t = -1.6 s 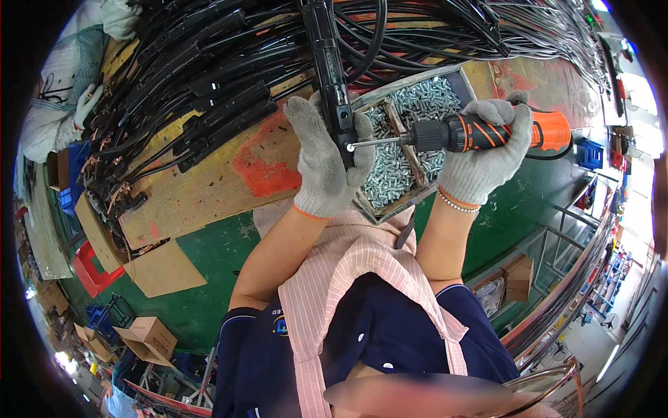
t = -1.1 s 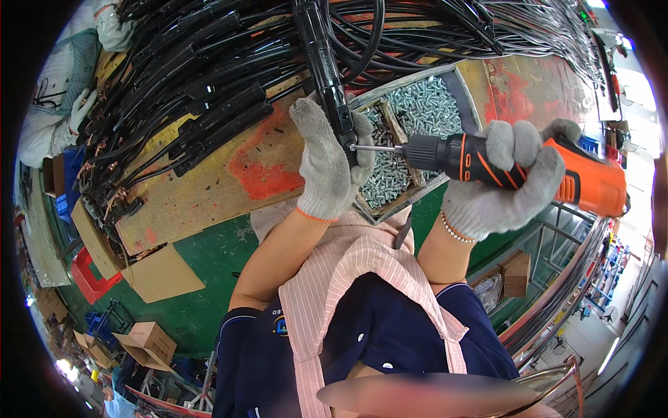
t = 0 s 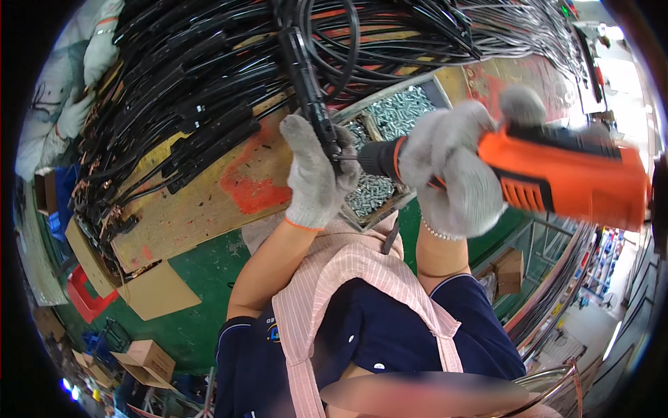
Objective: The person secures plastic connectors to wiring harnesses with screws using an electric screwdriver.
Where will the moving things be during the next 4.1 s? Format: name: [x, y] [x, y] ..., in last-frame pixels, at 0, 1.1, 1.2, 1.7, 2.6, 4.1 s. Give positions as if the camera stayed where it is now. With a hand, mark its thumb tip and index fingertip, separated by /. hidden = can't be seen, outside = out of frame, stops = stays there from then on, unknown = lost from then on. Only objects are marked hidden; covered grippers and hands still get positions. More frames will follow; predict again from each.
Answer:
orange and black electric screwdriver: [511, 170] [523, 181] [523, 181] [526, 175] [491, 134] [505, 133]
black plastic connector with cable: [307, 89] [261, 91] [264, 89] [283, 90] [317, 87] [328, 87]
left hand: [279, 117]/[333, 123] [333, 138]/[315, 111] [337, 138]/[319, 113] [352, 134]/[330, 116] [355, 136]/[322, 110] [359, 133]/[320, 111]
right hand: [459, 142]/[529, 75] [527, 159]/[546, 155] [527, 158]/[545, 157] [565, 170]/[566, 161] [529, 114]/[532, 98] [484, 86]/[514, 59]

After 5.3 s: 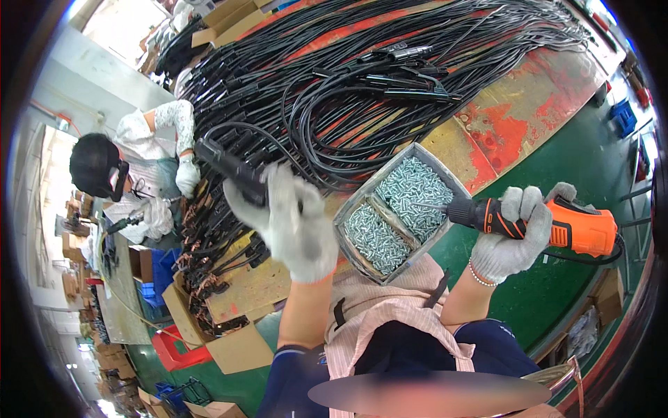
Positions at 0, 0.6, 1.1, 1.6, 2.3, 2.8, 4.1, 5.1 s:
orange and black electric screwdriver: [534, 223] [527, 203] [384, 176] [403, 175] [410, 170] [407, 172] [416, 171] [377, 181]
black plastic connector with cable: [238, 172] [398, 70] [398, 70] hidden hidden hidden hidden hidden
grey divided tray of screws: [400, 213] [400, 213] [400, 213] [400, 213] [398, 214] [393, 214] [405, 213] [382, 220]
left hand: [285, 171]/[250, 169] [364, 150]/[370, 125] [321, 123]/[309, 99] [349, 190]/[331, 159] [379, 251]/[337, 224] [370, 253]/[336, 231] [370, 246]/[363, 216] [224, 296]/[220, 284]
right hand: [539, 206]/[563, 182] [531, 184]/[549, 170] [382, 201]/[384, 147] [447, 177]/[464, 145] [470, 186]/[474, 172] [465, 187]/[466, 180] [476, 188]/[476, 175] [310, 228]/[294, 214]

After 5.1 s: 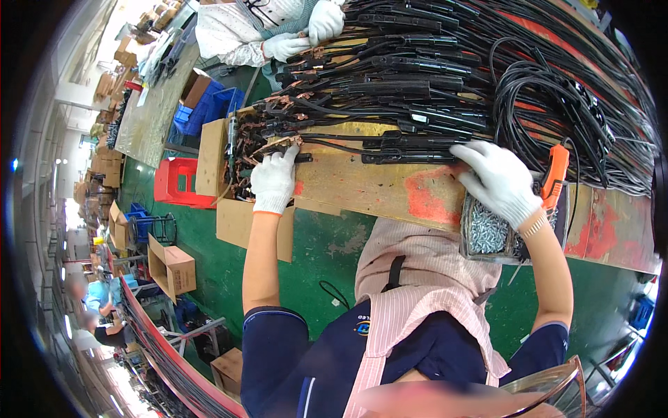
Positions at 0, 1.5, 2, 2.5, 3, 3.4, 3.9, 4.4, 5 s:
orange and black electric screwdriver: [551, 188] [551, 188] [551, 188] [551, 188] [551, 188] [551, 188] [558, 192] [543, 199] [591, 264]
black plastic connector with cable: [412, 158] [321, 170] [346, 179] [468, 206] [480, 203] [482, 198] [445, 145] [457, 138] [465, 147]
left hand: [291, 164]/[295, 148] [263, 205]/[261, 179] [325, 176]/[358, 177] [460, 200]/[461, 171] [474, 175]/[485, 143] [473, 197]/[482, 172] [477, 184]/[475, 171] [481, 174]/[483, 175] [483, 176]/[484, 179]
right hand: [470, 175]/[465, 150] [347, 186]/[343, 154] [387, 158]/[383, 144] [523, 130]/[518, 146] [541, 123]/[534, 145] [530, 124]/[523, 140] [539, 207]/[563, 175] [538, 199]/[564, 187] [620, 274]/[634, 243]

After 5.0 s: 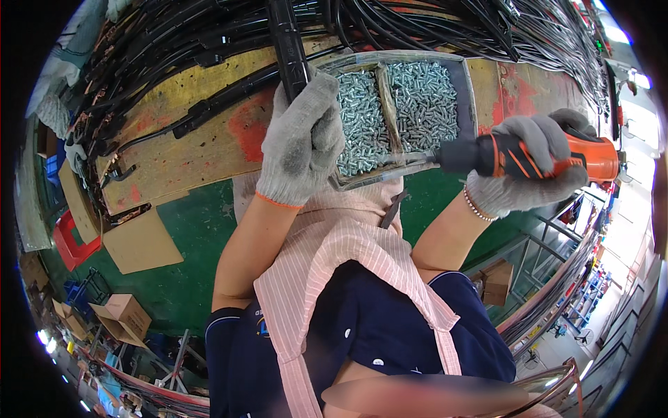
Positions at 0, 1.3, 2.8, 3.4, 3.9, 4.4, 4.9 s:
orange and black electric screwdriver: [527, 157] [505, 152] [503, 155] [511, 146] [505, 138] [512, 137] [487, 114]
black plastic connector with cable: [289, 50] [298, 55] [309, 55] [289, 46] [290, 46] [296, 54] [296, 60]
left hand: [320, 78]/[325, 82] [338, 87]/[336, 79] [351, 94]/[326, 78] [331, 84]/[326, 85] [331, 87]/[328, 83] [272, 72]/[328, 95] [258, 79]/[322, 87]
right hand: [579, 177]/[588, 134] [523, 139]/[542, 106] [515, 137]/[523, 116] [535, 133]/[539, 112] [532, 123]/[535, 110] [556, 128]/[554, 111] [532, 100]/[528, 88]

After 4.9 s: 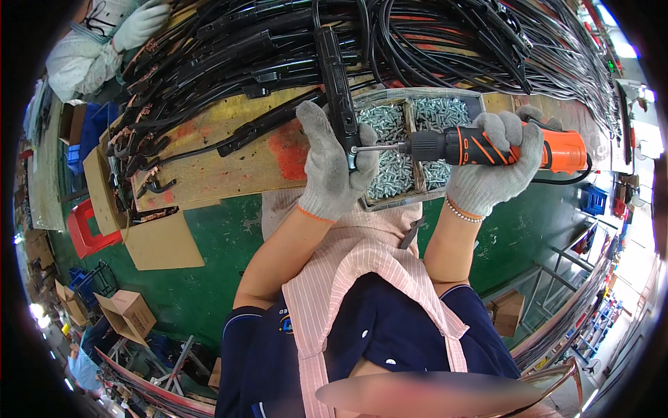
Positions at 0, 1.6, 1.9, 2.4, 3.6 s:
orange and black electric screwdriver: [499, 147] [550, 175] [553, 192] [542, 185] [550, 183]
left hand: [303, 105]/[358, 117] [310, 106]/[358, 129] [310, 110]/[354, 98] [300, 108]/[349, 97] [383, 129]/[362, 106]
right hand: [537, 133]/[535, 122] [575, 162]/[597, 129] [570, 179]/[583, 178] [546, 166]/[562, 162] [584, 177]/[583, 170]

